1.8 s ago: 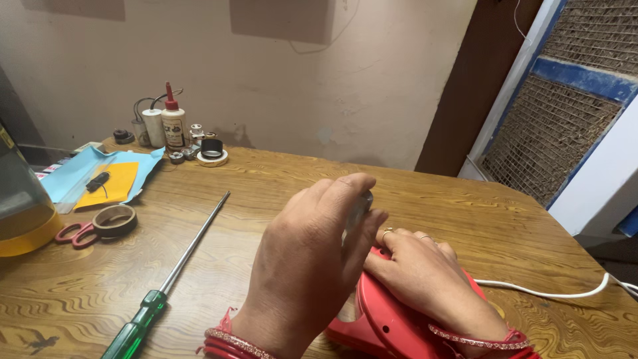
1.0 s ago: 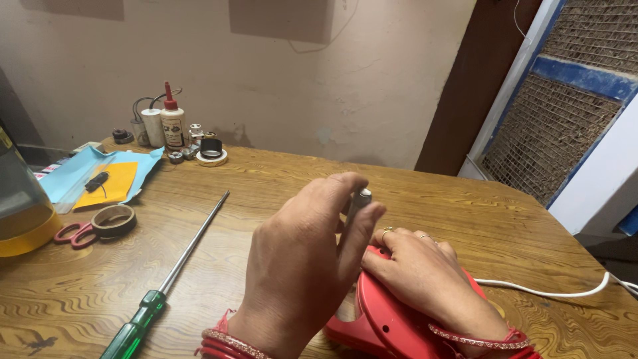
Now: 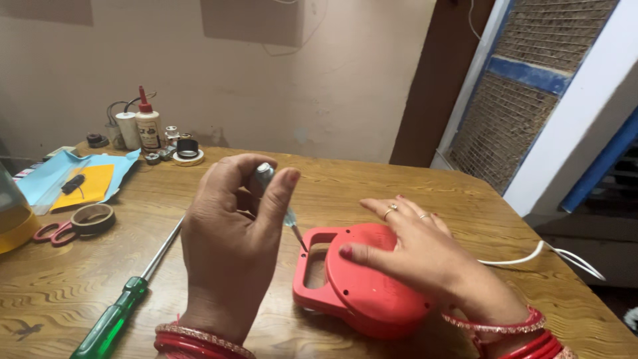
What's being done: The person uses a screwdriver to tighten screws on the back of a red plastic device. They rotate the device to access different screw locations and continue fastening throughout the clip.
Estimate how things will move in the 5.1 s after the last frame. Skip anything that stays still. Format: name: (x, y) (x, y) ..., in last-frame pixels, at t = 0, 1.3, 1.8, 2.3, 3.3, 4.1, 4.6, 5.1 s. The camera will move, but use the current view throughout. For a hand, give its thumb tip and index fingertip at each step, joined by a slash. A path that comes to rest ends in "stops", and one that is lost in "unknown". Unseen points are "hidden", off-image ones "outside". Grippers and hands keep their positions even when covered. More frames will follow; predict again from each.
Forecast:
small clear-handled screwdriver: (286, 212) (332, 216) (346, 199) (361, 212) (372, 205) hidden hidden hidden
red plastic extension reel with white cord: (369, 277) (383, 296) (385, 295) (390, 293) (395, 293) stops
left hand: (290, 174)/(269, 172) (342, 223)/(336, 189) (357, 210)/(342, 173) (376, 216)/(365, 180) (379, 213)/(372, 183) (392, 207)/(388, 189) (395, 203)/(390, 178) (397, 201)/(383, 188)
right hand: (348, 252)/(369, 199) (364, 265)/(378, 233) (365, 269)/(383, 234) (366, 260)/(386, 230) (368, 260)/(386, 223) (371, 259)/(385, 225) (373, 261)/(386, 227) (374, 264)/(388, 228)

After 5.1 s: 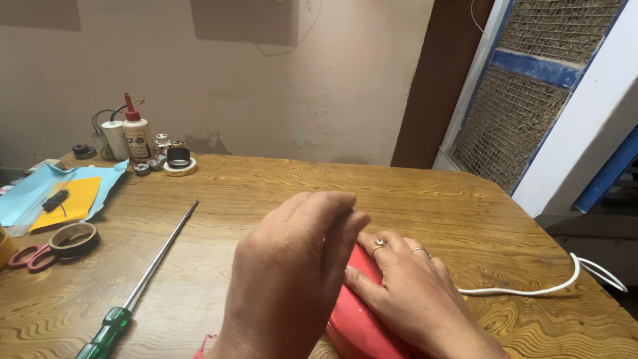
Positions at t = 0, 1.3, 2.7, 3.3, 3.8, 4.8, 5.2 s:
left hand: (358, 216)/(345, 203) (344, 235)/(341, 186) (340, 238)/(336, 195) (346, 231)/(346, 202) (349, 225)/(346, 201) (366, 217)/(340, 216) (362, 224)/(352, 208)

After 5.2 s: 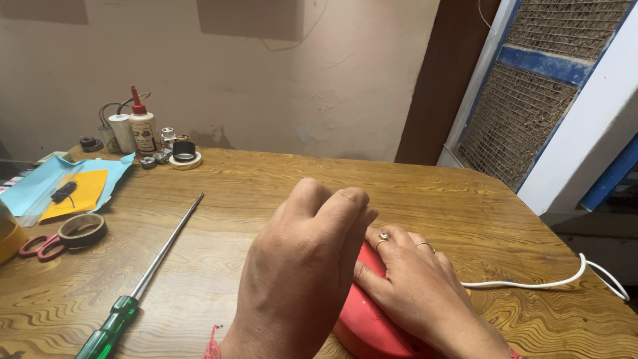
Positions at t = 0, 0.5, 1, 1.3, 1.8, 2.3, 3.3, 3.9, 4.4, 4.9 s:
small clear-handled screwdriver: (351, 219) (356, 217) (361, 215) (359, 213) (354, 210) (349, 211) (338, 215) (337, 216) (336, 217) (342, 218)
left hand: (369, 217)/(360, 202) (353, 218)/(351, 184) (381, 219)/(366, 193) (367, 212)/(352, 187) (361, 220)/(355, 191) (368, 218)/(356, 195) (366, 211)/(344, 185) (353, 215)/(355, 185) (365, 215)/(343, 181) (360, 220)/(359, 189)
right hand: (348, 261)/(364, 233) (351, 266)/(365, 226) (357, 265)/(372, 247) (350, 266)/(367, 231) (350, 265)/(364, 232) (347, 264)/(367, 237) (350, 267)/(364, 232) stops

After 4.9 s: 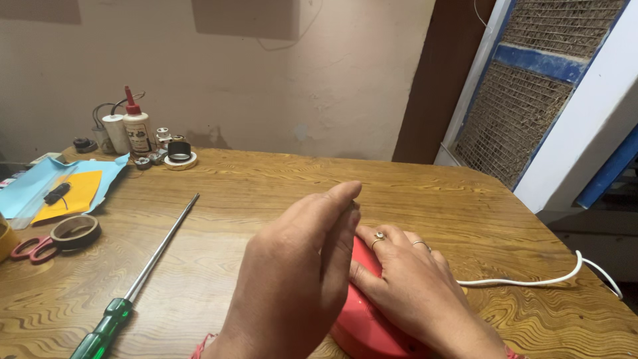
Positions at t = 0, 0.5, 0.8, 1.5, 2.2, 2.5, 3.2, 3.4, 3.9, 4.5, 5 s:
small clear-handled screwdriver: (334, 218) (340, 219) (326, 213) (341, 223) (336, 217) (334, 214) (325, 231) (314, 221) (307, 230) (291, 232) (294, 262)
red plastic extension reel with white cord: (372, 295) (372, 297) (370, 296) (370, 296) (371, 296) (369, 296) (376, 295) (380, 296) (381, 293) (388, 297) (388, 295)
left hand: (353, 219)/(352, 188) (368, 217)/(340, 203) (345, 207)/(334, 180) (370, 226)/(336, 211) (348, 218)/(345, 184) (358, 214)/(330, 203) (339, 244)/(329, 183) (331, 230)/(309, 171) (312, 215)/(291, 164) (280, 208)/(251, 164) (276, 226)/(264, 219)
right hand: (341, 260)/(358, 228) (345, 267)/(361, 231) (344, 265)/(358, 228) (348, 268)/(364, 240) (344, 266)/(358, 226) (343, 267)/(358, 229) (352, 269)/(374, 231) (359, 269)/(380, 234) (358, 266)/(384, 232) (379, 243)/(404, 231) (372, 247)/(389, 260)

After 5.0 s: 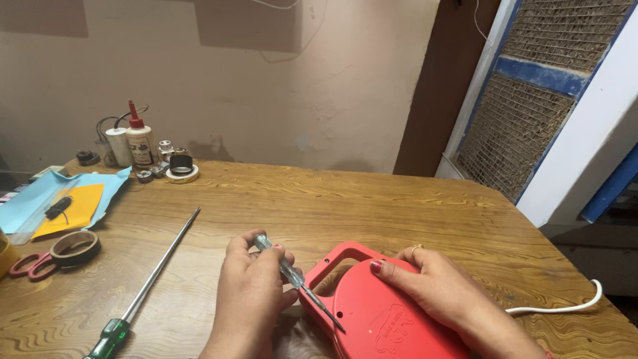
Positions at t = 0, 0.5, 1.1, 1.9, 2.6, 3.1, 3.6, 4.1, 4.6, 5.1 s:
small clear-handled screwdriver: (295, 278) (291, 249) (308, 239) (324, 244) (324, 236) (336, 229) (340, 223) (341, 220) (360, 217) (351, 217)
red plastic extension reel with white cord: (390, 312) (393, 309) (398, 291) (401, 290) (399, 296) (398, 301) (395, 304) (391, 306) stops
left hand: (278, 242)/(266, 234) (273, 221)/(258, 194) (295, 225)/(279, 177) (324, 239)/(315, 189) (330, 240)/(321, 191) (345, 241)/(336, 189) (346, 236)/(338, 185) (343, 238)/(340, 184) (361, 232)/(360, 189) (359, 223)/(356, 194)
right hand: (374, 263)/(391, 275) (384, 260)/(394, 270) (398, 243)/(398, 254) (395, 239)/(393, 252) (389, 247)/(389, 261) (385, 251)/(387, 266) (364, 258)/(376, 234) (354, 278)/(356, 248) stops

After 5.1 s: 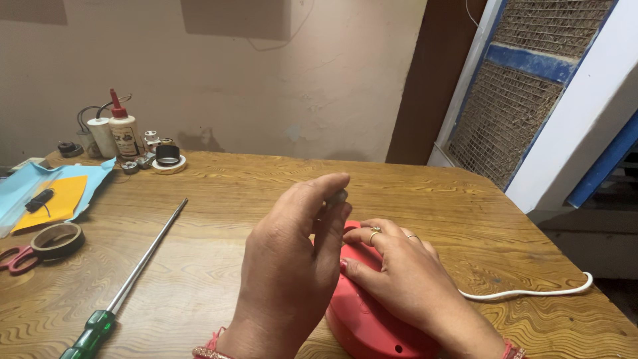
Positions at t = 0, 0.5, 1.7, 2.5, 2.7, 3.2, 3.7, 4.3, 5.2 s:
small clear-handled screwdriver: (336, 201) (350, 203) hidden hidden (373, 205) (358, 203) (350, 201) (341, 198) (338, 206)
left hand: (345, 208)/(342, 178) (366, 210)/(354, 184) (372, 206)/(366, 183) (383, 212)/(378, 192) (375, 213)/(377, 184) (375, 205)/(362, 184) (365, 203)/(364, 183) (354, 202)/(350, 178) (356, 206)/(353, 182)

